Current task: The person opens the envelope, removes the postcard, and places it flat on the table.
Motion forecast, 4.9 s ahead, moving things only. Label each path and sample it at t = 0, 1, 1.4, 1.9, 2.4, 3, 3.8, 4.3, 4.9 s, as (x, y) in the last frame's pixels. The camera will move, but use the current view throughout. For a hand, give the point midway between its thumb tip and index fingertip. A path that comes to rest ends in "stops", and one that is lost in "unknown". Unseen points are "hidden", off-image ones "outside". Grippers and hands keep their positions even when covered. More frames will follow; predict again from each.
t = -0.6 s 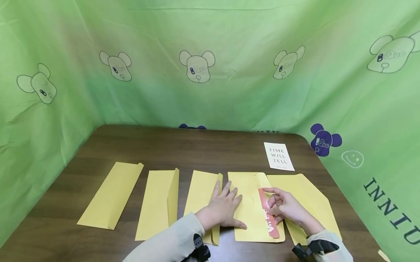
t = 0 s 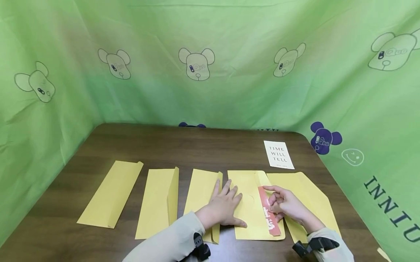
red postcard with white Chinese characters: (268, 212) (270, 212) (272, 212) (276, 211) (278, 208) (280, 198) (267, 179) (263, 172) (256, 164)
right hand: (277, 199) (282, 198) (284, 198) (291, 196) (293, 193) (301, 184) (287, 167) (284, 161) (279, 155)

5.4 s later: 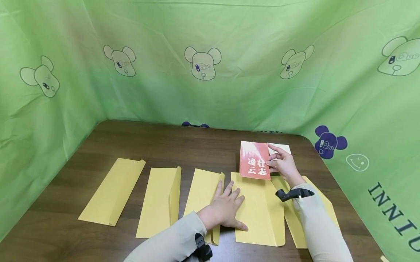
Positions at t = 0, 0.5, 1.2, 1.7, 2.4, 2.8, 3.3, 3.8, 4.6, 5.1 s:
right hand: (279, 153) (276, 148) (272, 147) (272, 149) (272, 150) (271, 150) (270, 149) (260, 158) (238, 189) (229, 200)

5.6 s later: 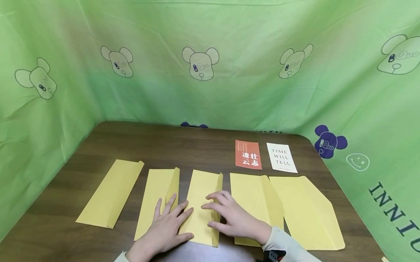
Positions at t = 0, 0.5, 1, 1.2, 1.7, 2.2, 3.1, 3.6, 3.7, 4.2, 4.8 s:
right hand: (217, 215) (220, 221) (234, 223) (236, 223) (236, 222) (234, 202) (233, 188) (234, 182) (235, 181) (236, 180) (235, 184)

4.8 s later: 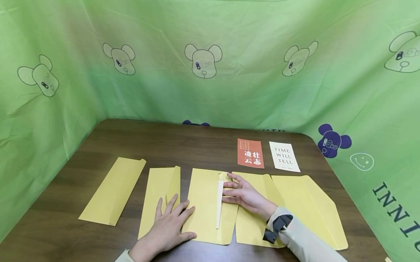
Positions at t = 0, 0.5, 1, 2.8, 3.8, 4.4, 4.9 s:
white postcard with green stripe: (219, 204) (220, 204) (219, 204) (220, 205) (223, 204) (226, 204) (228, 204)
right hand: (237, 183) (233, 191) (232, 193) (231, 192) (237, 192) (242, 192) (245, 190)

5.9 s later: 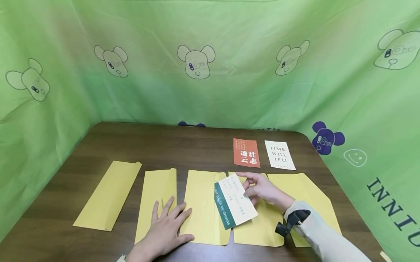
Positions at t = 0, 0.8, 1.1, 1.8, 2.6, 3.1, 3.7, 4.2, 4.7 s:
white postcard with green stripe: (235, 201) (238, 193) (239, 193) (233, 182) (221, 170) (217, 160) (215, 152) (213, 146) (212, 146)
right hand: (251, 185) (255, 177) (257, 176) (251, 166) (241, 156) (239, 149) (240, 144) (238, 140) (236, 140)

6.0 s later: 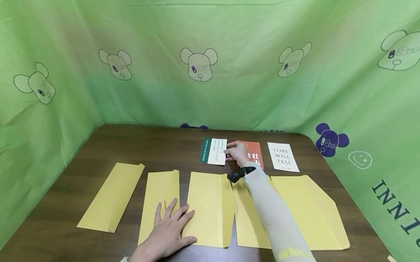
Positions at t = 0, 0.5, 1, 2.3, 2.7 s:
right hand: (236, 148) (238, 146) (238, 144) (206, 170) (189, 191)

